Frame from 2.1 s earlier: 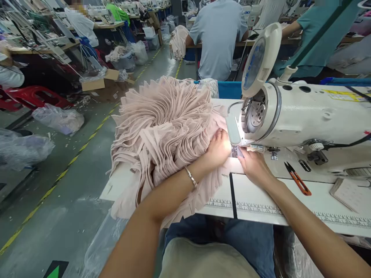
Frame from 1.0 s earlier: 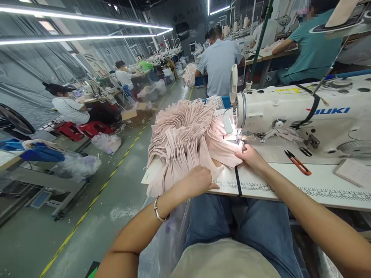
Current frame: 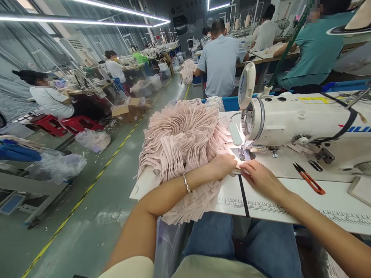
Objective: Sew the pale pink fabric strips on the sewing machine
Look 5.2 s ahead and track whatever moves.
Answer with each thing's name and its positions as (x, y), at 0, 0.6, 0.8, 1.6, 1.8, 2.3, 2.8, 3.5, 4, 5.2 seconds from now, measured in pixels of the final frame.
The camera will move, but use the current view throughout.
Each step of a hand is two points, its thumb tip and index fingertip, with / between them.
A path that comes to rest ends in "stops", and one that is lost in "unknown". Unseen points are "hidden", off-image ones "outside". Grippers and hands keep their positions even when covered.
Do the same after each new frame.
pale pink fabric strip: (237, 165) (230, 164) (237, 165) (254, 166) (255, 166) (247, 166) (250, 169) (249, 168) (247, 167) (251, 169)
left hand: (230, 165)/(228, 168) (224, 162)/(223, 165) (230, 164)/(230, 159) (242, 171)/(241, 172) (240, 169)/(239, 171) (237, 166)/(239, 163) (237, 169)/(240, 167) (241, 171)/(247, 166) (243, 169)/(245, 169) (243, 167)/(245, 166)
right hand: (244, 171)/(242, 172) (238, 170)/(231, 171) (245, 168)/(241, 170) unknown

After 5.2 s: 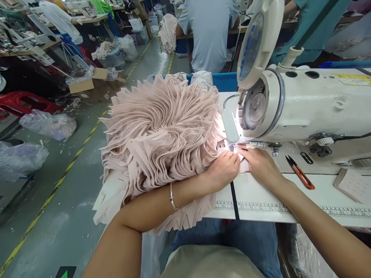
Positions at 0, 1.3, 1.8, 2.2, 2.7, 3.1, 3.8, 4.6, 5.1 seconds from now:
pale pink fabric strip: (242, 163) (236, 162) (237, 164) (237, 164) (235, 164) stops
left hand: (234, 162)/(235, 160) (224, 156)/(228, 157) (230, 159)/(234, 159) (231, 160)/(228, 163) (230, 159)/(228, 161) (222, 158)/(229, 159) (225, 155)/(224, 159) (216, 157)/(219, 150) (219, 148)/(223, 142)
right hand: (245, 158)/(235, 149) (251, 158)/(234, 154) (243, 160)/(238, 159) (243, 155)/(240, 160) (248, 161)/(236, 161) (248, 161)/(235, 162) (248, 160)/(234, 155) (249, 155)/(236, 146) (250, 155)/(237, 154)

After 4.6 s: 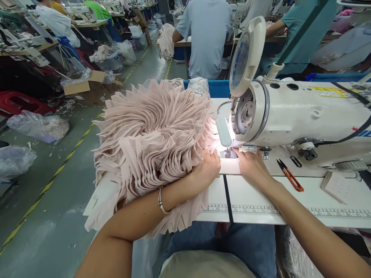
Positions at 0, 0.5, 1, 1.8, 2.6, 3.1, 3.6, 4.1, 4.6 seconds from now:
pale pink fabric strip: (230, 165) (228, 165) (229, 166) (233, 166) (230, 165) (237, 165) (231, 167) (233, 165) (234, 167)
left hand: (211, 161)/(214, 154) (214, 151)/(218, 146) (212, 154)/(216, 156) (225, 164)/(220, 170) (214, 163)/(218, 169) (215, 161)/(217, 164) (217, 159)/(219, 165) (225, 172)/(228, 167) (223, 169)/(226, 167)
right hand: (242, 159)/(231, 150) (243, 158)/(231, 157) (246, 160)/(231, 153) (245, 160)/(230, 152) (244, 161)/(229, 152) (255, 150)/(254, 152) unknown

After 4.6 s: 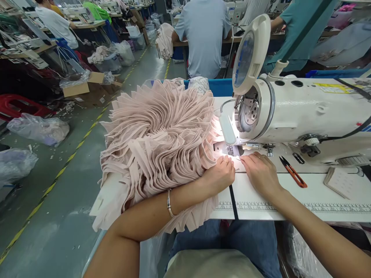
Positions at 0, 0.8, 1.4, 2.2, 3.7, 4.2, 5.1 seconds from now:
left hand: (227, 167)/(229, 165) (226, 165)/(236, 161) (233, 167)/(235, 162) (232, 164)/(235, 161) (229, 161)/(230, 159) (224, 156)/(226, 158) (228, 163)/(226, 166)
right hand: (247, 160)/(242, 162) (239, 161)/(238, 161) (239, 166)/(235, 158) (244, 159)/(231, 151) (244, 157)/(231, 150) (247, 159)/(231, 155) (240, 158)/(237, 164)

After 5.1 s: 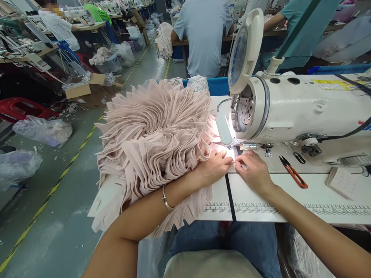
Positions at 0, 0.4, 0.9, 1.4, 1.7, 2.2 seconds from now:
left hand: (226, 164)/(225, 167) (226, 162)/(226, 166) (219, 160)/(227, 163) (224, 158)/(227, 158) (221, 157)/(221, 162) (220, 158)/(221, 163)
right hand: (238, 158)/(236, 164) (244, 163)/(234, 162) (244, 164)/(232, 163) (243, 162)/(231, 159) (243, 160)/(232, 157) (243, 159)/(229, 152)

